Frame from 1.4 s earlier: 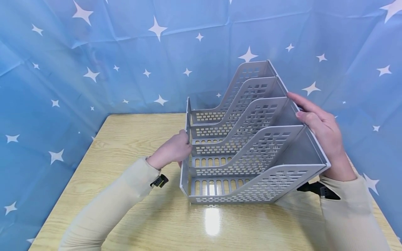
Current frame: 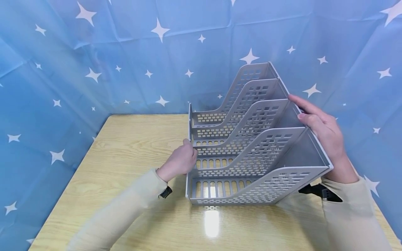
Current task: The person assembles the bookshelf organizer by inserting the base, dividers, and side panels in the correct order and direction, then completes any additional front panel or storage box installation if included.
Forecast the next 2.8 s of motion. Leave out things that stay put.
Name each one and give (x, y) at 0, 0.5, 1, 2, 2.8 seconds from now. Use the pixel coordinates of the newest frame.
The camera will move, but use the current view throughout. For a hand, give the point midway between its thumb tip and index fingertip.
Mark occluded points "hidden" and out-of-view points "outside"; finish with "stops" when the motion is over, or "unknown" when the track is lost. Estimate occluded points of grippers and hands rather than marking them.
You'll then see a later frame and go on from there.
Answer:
left hand: (197, 148) (199, 151) (197, 120) (198, 120) unknown

